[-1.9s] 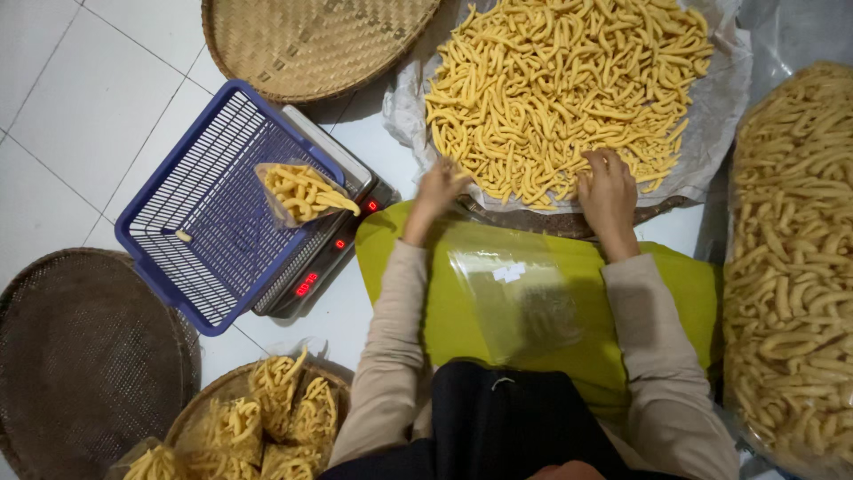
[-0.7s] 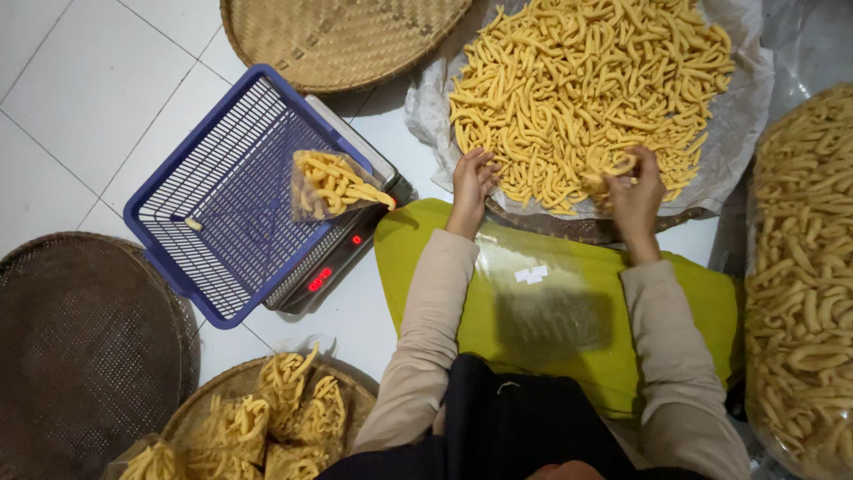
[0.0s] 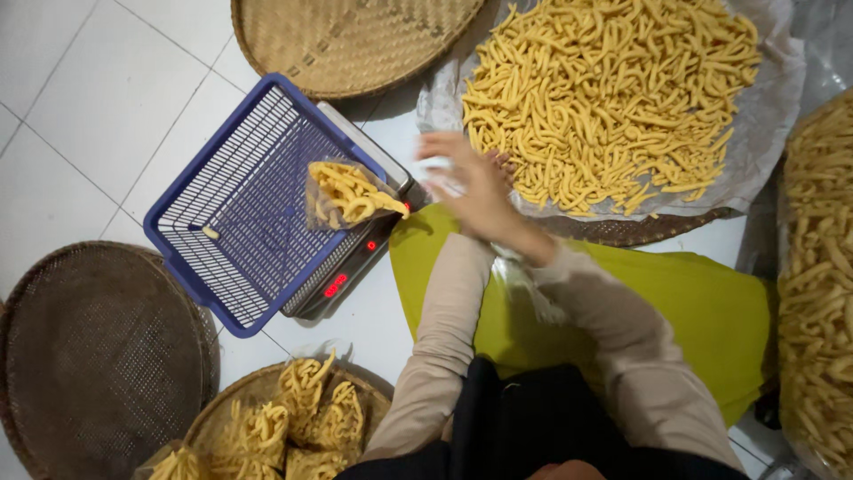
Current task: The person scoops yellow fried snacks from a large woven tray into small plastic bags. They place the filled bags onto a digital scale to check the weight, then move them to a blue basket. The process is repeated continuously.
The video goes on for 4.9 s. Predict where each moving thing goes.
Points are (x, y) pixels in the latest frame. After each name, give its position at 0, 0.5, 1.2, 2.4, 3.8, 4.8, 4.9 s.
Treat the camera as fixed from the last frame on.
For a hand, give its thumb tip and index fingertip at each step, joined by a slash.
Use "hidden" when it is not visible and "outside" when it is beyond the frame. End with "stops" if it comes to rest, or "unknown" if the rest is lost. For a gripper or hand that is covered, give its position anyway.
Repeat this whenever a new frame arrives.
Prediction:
small plastic bag of yellow snacks: (346, 195) (346, 195) (346, 195) (216, 22) (417, 39) stops
small clear plastic snack bag: (530, 296) (530, 296) (530, 296) (530, 296) (559, 309) stops
left hand: (468, 171)/(489, 159) (490, 165)/(496, 159) (505, 187)/(508, 177) outside (514, 291)/(511, 268) (508, 260)/(505, 242) (511, 264)/(505, 243)
right hand: (428, 187)/(424, 159) (576, 213)/(580, 195) (595, 201)/(610, 167) (668, 256)/(677, 238) (663, 252)/(671, 233) (589, 274)/(586, 266) (586, 273)/(587, 267)

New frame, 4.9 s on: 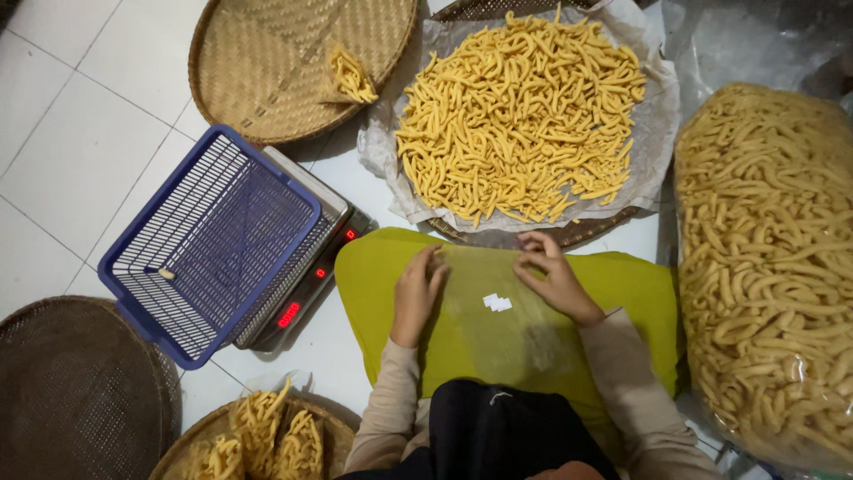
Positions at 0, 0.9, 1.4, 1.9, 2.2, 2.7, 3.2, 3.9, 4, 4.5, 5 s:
small clear plastic snack bag: (493, 300) (527, 218) (553, 203) (565, 191) (568, 182) (503, 183) (472, 173) (419, 144) (418, 150) (481, 159) (517, 163)
left hand: (444, 268)/(436, 249) (504, 198)/(514, 192) (521, 215)/(528, 207) (531, 224)/(538, 209) (537, 228)/(543, 205) (517, 224)/(535, 207) (516, 230)/(524, 208) (403, 157)/(415, 145) (402, 161)/(415, 150) (469, 147)/(481, 137) (501, 149)/(509, 143)
right hand: (515, 271)/(517, 266) (541, 202)/(551, 189) (540, 206)/(549, 203) (536, 214)/(544, 218) (528, 231)/(532, 227) (510, 242)/(513, 225) (496, 231)/(487, 200) (458, 206)/(455, 161) (465, 200)/(464, 160) (509, 174)/(512, 148) (532, 142)/(540, 117)

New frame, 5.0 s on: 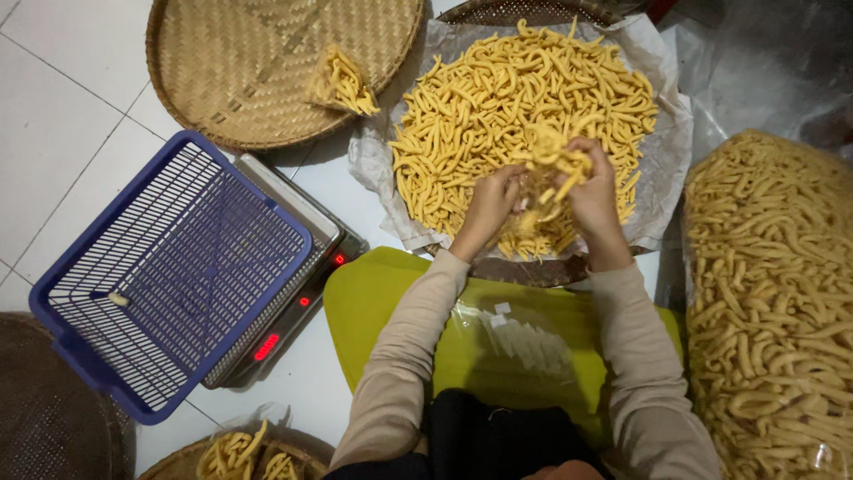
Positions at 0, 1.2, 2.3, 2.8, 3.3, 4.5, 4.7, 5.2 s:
small clear plastic snack bag: (536, 200) (520, 198) (531, 188) (493, 190) (515, 182) (503, 186) (494, 193) (521, 177)
left hand: (517, 179)/(526, 171) (512, 183)/(514, 169) (510, 184)/(519, 157) (466, 177)/(467, 176) (499, 183)/(481, 145) (506, 198)/(485, 182) (495, 203)/(482, 198) (499, 200)/(497, 186)
right hand: (553, 176)/(566, 152) (544, 226)/(545, 184) (584, 145)/(610, 113) (521, 207)/(527, 167) (550, 178)/(567, 146) (499, 250)/(512, 198) (519, 239)/(520, 201) (545, 208)/(551, 183)

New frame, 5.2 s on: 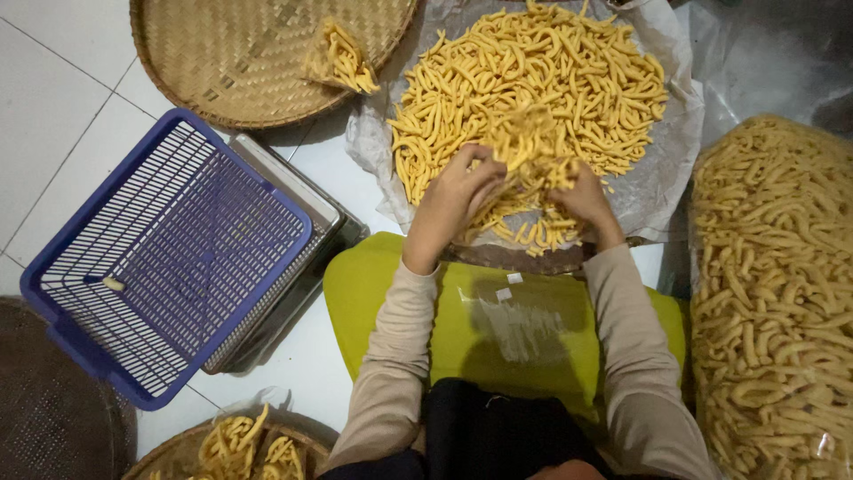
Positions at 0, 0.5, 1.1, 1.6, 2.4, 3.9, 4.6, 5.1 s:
small clear plastic snack bag: (525, 160) (516, 182) (503, 140) (509, 156) (535, 170) (533, 175) (537, 199) (538, 206)
left hand: (501, 185)/(500, 170) (508, 201)/(507, 187) (477, 162)/(476, 146) (487, 170)/(485, 157) (512, 186)/(514, 171) (510, 188)/(510, 173) (524, 209)/(524, 196) (525, 220)/(526, 203)
right hand: (547, 193)/(553, 166) (518, 178)/(526, 141) (468, 211)/(483, 172) (501, 214)/(505, 172) (544, 153)/(554, 116) (562, 169)/(572, 145) (556, 189)/(542, 168) (534, 219)/(519, 199)

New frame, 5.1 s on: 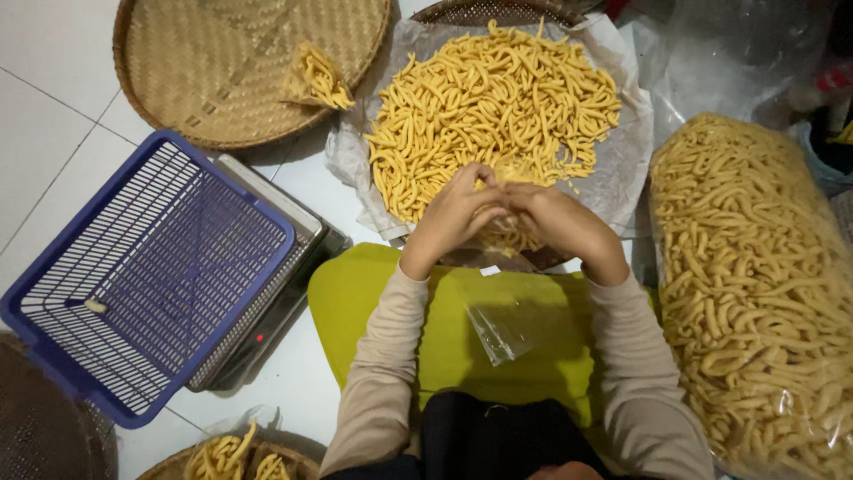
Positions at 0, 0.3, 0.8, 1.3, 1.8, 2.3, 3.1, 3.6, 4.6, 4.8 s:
small clear plastic snack bag: (514, 200) (522, 210) (518, 205) (146, 236) (250, 267) (250, 267) (255, 262) (245, 261) (261, 259) (261, 259)
left hand: (503, 214)/(503, 198) (510, 220)/(512, 209) (489, 201)/(484, 187) (129, 320)/(140, 317) (275, 309)/(256, 315) (445, 274)/(441, 254) (275, 315)/(262, 299) (276, 305)/(276, 296) (271, 323)/(262, 320) (359, 302)/(354, 296)
right hand: (512, 213)/(497, 195) (540, 211)/(535, 209) (562, 197)/(566, 188) (575, 229)/(576, 220) (573, 234)/(570, 224) (567, 232)/(569, 220) (358, 294)/(321, 282) (259, 279)/(220, 266) (559, 214)/(575, 174) (569, 219)/(580, 189)

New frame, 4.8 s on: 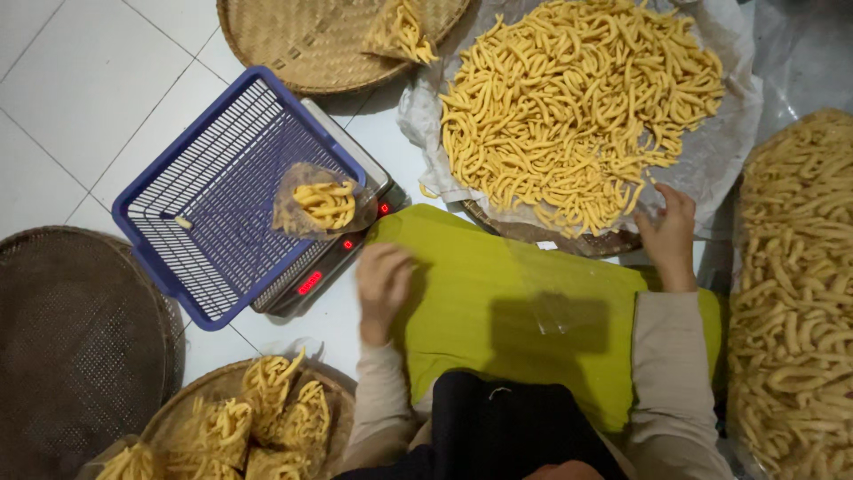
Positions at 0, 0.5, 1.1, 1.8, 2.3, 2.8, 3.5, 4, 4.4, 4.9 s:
small clear plastic snack bag: (320, 203) (320, 203) (320, 203) (320, 203) (298, 171) outside outside stops
empty clear plastic bag: (564, 291) (564, 291) (564, 291) (564, 291) (564, 291) (564, 291) (564, 291) (564, 291) (564, 291) (545, 305)
left hand: (406, 262)/(403, 255) (442, 204)/(436, 196) (441, 198)/(437, 199) (415, 202)/(411, 176) (296, 192)/(284, 192) outside (507, 117)/(503, 126) (524, 200)/(505, 187) (517, 210)/(501, 198) (505, 260)/(501, 247)
right hand: (637, 213)/(656, 182) (628, 214)/(635, 196) (626, 220)/(632, 203) (629, 216)/(635, 204) (624, 218)/(630, 203) (624, 215)/(631, 201) (614, 218)/(616, 212) (584, 247)/(583, 244) (588, 232)/(584, 227) (546, 263)/(534, 238)

